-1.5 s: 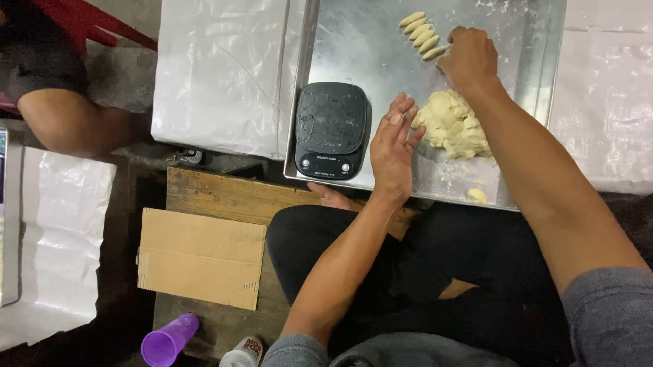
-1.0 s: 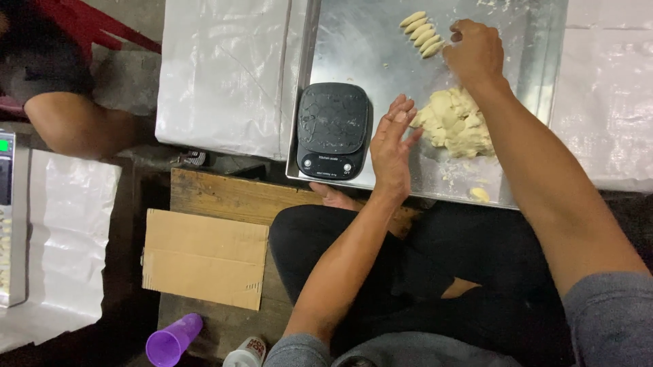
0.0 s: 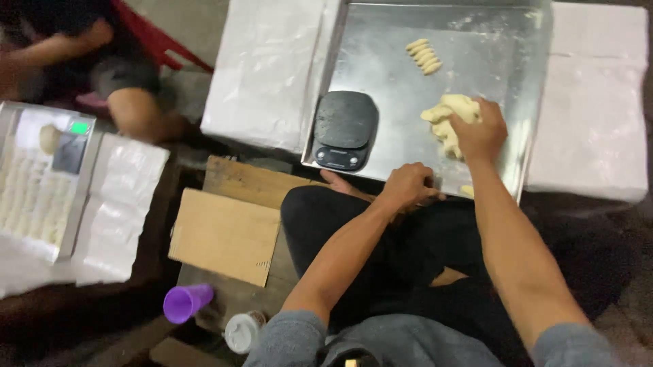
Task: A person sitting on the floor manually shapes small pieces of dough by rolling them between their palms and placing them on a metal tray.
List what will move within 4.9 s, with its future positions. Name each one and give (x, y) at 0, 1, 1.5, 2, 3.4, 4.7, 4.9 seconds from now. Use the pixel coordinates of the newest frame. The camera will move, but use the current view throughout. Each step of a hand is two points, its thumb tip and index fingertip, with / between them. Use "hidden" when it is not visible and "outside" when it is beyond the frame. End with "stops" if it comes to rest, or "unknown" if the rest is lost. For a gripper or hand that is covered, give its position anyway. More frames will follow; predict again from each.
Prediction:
large lump of dough: (452, 122) (456, 119) (459, 135) (463, 135) (455, 133) (473, 125) (539, 61)
left hand: (439, 196)/(427, 189) (438, 183)/(426, 175) (436, 190)/(426, 180) (436, 196)/(429, 185) (431, 201)/(429, 192) stops
right hand: (447, 119)/(470, 102) (470, 112)/(463, 91) (469, 126)/(498, 108) (475, 139)/(483, 117) (437, 149)/(475, 99) (470, 114)/(493, 96) (549, 61)/(586, 35)

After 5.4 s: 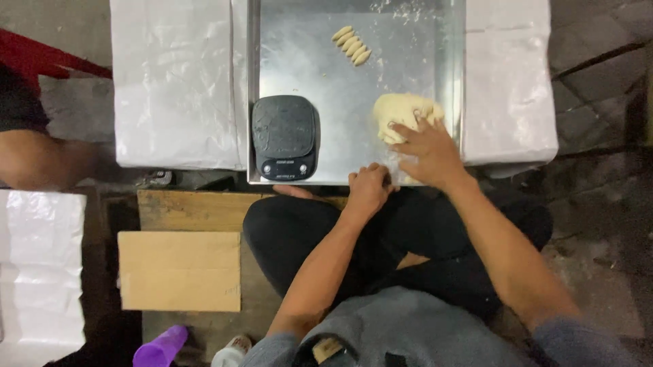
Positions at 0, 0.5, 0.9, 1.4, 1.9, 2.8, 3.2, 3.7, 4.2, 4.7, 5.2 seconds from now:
large lump of dough: (406, 118) (408, 122) (408, 120) (410, 120) (411, 123) (409, 132) stops
small tapered dough piece: hidden hidden hidden hidden (440, 139) (413, 149) (397, 145) (295, 119) (312, 120) (383, 145) (391, 149)
left hand: (390, 190)/(386, 179) (415, 164)/(402, 150) (420, 143)/(427, 109) (420, 143)/(426, 109) (418, 142)/(424, 112) (413, 154)/(406, 142) (391, 153)/(387, 142) (291, 117)/(287, 119) (314, 129)/(307, 116) (389, 146)/(381, 138) (391, 143)/(389, 147)
right hand: (395, 158)/(391, 142) (436, 127)/(444, 110) (430, 128)/(439, 120) (430, 137)/(432, 123) (441, 142)/(444, 131) (414, 167)/(421, 145) (401, 165)/(401, 152) (404, 149)/(403, 138) (380, 162)/(380, 148) (387, 159)/(393, 141) (396, 156)/(402, 142)

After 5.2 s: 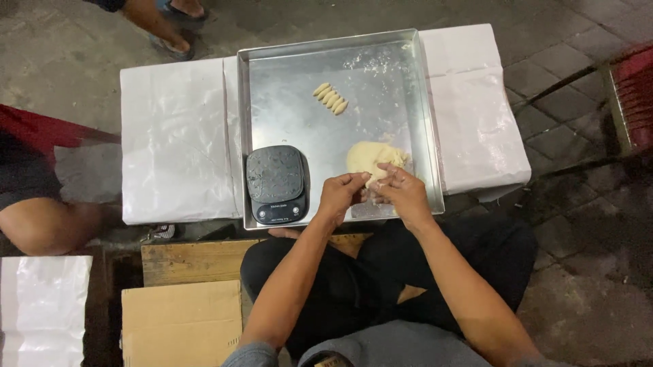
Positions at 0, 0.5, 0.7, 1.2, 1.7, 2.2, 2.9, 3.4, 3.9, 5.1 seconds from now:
left hand: (368, 175)/(368, 179) (371, 180)/(373, 177) (377, 181)/(387, 178) (353, 167)/(376, 162) (354, 167)/(382, 166) (346, 181)/(360, 141) (335, 168)/(359, 152) (366, 193)/(377, 181) (348, 171)/(374, 173) (339, 152)/(357, 130)
right hand: (374, 186)/(378, 173) (383, 177)/(383, 166) (374, 162)/(374, 133) (342, 183)/(338, 139) (362, 172)/(368, 129) (363, 175)/(368, 130) (336, 210)/(336, 161) (361, 184)/(364, 136) (346, 187)/(350, 139) (379, 138)/(384, 109)

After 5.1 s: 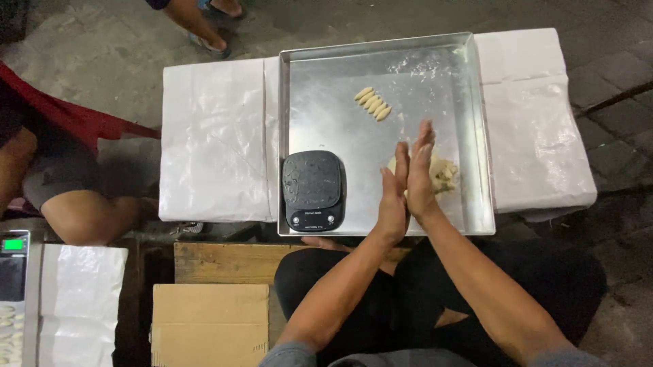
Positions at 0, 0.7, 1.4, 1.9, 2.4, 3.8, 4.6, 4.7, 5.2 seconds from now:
small tapered dough piece: hidden (379, 171) (384, 117) (383, 116) (384, 116) (391, 115) stops
small tapered dough piece: hidden hidden hidden hidden hidden (462, 183) (337, 159) (327, 164) (405, 171)
left hand: (381, 165)/(399, 141) (336, 148)/(377, 124) (323, 146)/(342, 131) (332, 144)/(345, 131) (342, 143)/(351, 132) (440, 200)/(434, 162) (336, 157)/(334, 156) (323, 161)/(325, 161) (401, 179)/(400, 163)
right hand: (425, 152)/(432, 121) (377, 181)/(377, 164) (391, 120)/(385, 112) (390, 118)/(385, 106) (403, 116)/(394, 106) (463, 182)/(467, 175) (449, 182)/(446, 174) (449, 183)/(446, 174) (424, 184)/(428, 169)

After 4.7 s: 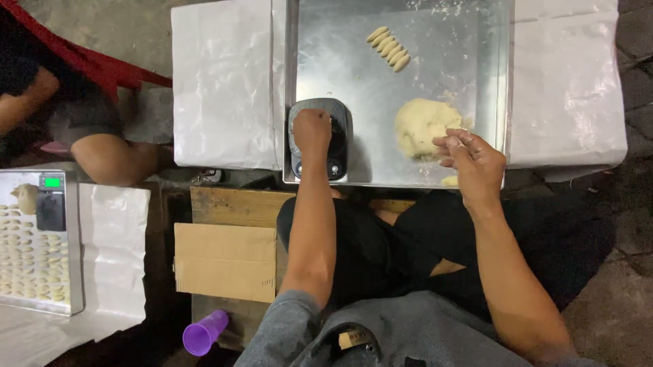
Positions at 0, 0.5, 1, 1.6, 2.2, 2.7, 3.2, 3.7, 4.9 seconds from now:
small tapered dough piece: (330, 119) (408, 128) (424, 123) hidden hidden hidden hidden hidden hidden
left hand: (325, 116)/(327, 117) (403, 136)/(404, 119) (426, 131)/(429, 112) (435, 144)/(450, 131) (427, 142)/(426, 115) (402, 105)/(423, 113) (411, 134)/(409, 100) (383, 127)/(406, 108) (382, 117)/(398, 96)
right hand: (452, 141)/(451, 132) (427, 142)/(433, 126) (443, 130)/(447, 125) (442, 100)/(442, 79) (434, 122)/(446, 66) (406, 120)/(421, 79) (416, 119)/(439, 63) (391, 150)/(403, 95) (418, 112)/(423, 72)

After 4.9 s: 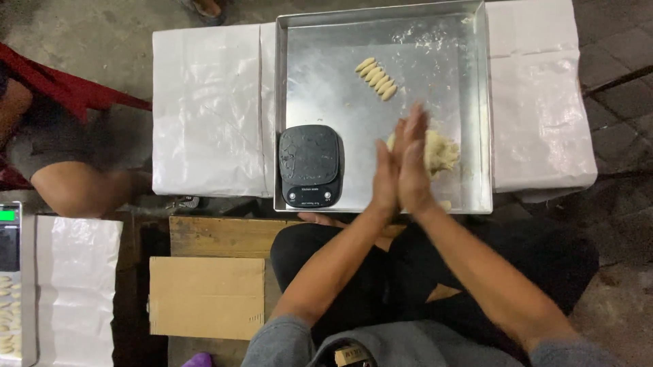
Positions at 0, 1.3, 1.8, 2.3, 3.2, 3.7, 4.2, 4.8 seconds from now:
large lump of dough: (426, 152) (426, 152) (426, 152) (426, 152) (426, 152) (426, 152) (426, 152) (433, 134)
small tapered dough piece: hidden hidden hidden (403, 152) (397, 95) stops
left hand: (384, 146)/(396, 124) (395, 145)/(399, 121) (368, 135)/(400, 119) (398, 146)/(394, 118) (351, 122)/(353, 106) (354, 117)/(357, 106) (363, 129)/(357, 116) (424, 218)/(391, 184)
right hand: (419, 141)/(422, 103) (413, 148)/(416, 114) (418, 130)/(418, 103) (415, 137)/(423, 111) (400, 91)/(393, 89) (396, 98)/(401, 85) (403, 114)/(414, 92) (427, 119)/(445, 109)

